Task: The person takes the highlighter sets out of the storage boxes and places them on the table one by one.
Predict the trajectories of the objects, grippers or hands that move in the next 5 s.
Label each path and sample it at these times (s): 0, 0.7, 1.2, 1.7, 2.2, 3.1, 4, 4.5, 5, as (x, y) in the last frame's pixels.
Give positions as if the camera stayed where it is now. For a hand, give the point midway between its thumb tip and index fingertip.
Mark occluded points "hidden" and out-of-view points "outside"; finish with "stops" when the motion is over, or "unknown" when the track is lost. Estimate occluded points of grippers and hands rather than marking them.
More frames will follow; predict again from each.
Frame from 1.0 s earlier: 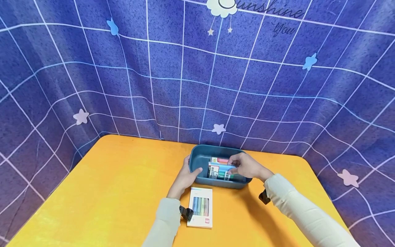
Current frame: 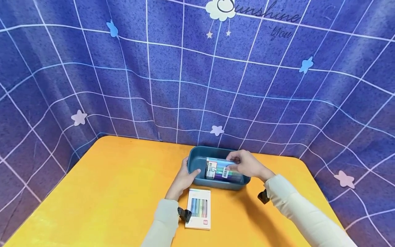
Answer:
clear pack of purple, green and blue highlighters: (223, 171) (223, 169) (223, 169) (225, 170) (227, 171) (229, 177) (231, 184) (231, 190) (232, 195)
right hand: (222, 167) (222, 165) (221, 166) (224, 165) (226, 166) (230, 172) (234, 178) (235, 185) (235, 191)

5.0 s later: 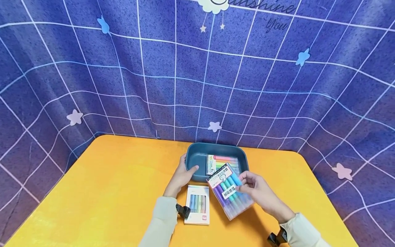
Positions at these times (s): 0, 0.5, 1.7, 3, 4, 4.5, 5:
clear pack of purple, green and blue highlighters: (230, 191) (231, 199) (229, 205) stops
right hand: (233, 187) (234, 195) (232, 201) (230, 201) (229, 201) (231, 203) (232, 204)

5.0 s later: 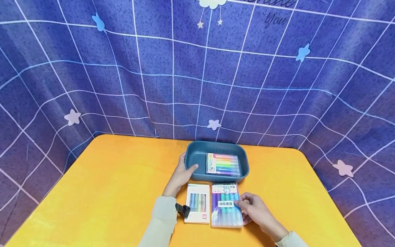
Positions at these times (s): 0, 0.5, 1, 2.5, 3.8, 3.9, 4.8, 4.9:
right hand: (232, 203) (232, 202) (232, 202) (234, 203) (237, 199) (237, 198) (237, 183) (236, 182)

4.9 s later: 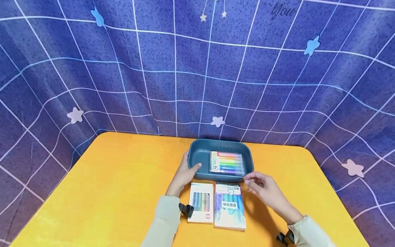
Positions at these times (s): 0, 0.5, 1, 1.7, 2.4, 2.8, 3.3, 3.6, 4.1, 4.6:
right hand: (240, 181) (240, 175) (240, 166) (236, 162) (234, 158) (231, 157) (230, 153) (230, 152) stops

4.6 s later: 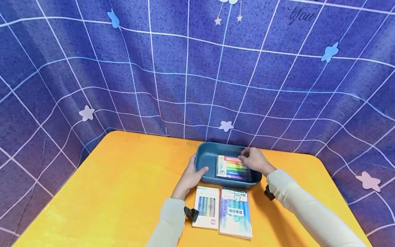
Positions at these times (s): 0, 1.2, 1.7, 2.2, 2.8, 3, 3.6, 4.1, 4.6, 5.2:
right hand: (236, 156) (234, 165) (236, 165) (233, 164) (234, 165) (236, 166) (242, 170) (242, 172) (243, 172) (242, 169)

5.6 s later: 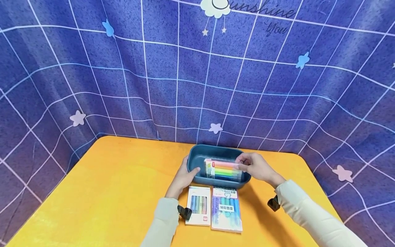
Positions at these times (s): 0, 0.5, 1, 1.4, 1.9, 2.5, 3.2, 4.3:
clear pack of rainbow highlighters: (223, 170) (226, 168) (230, 165) (233, 161) (237, 160) (239, 159) (244, 161) (252, 170)
right hand: (231, 167) (234, 164) (237, 160) (242, 158) (248, 157) (251, 157) (256, 161) (265, 176)

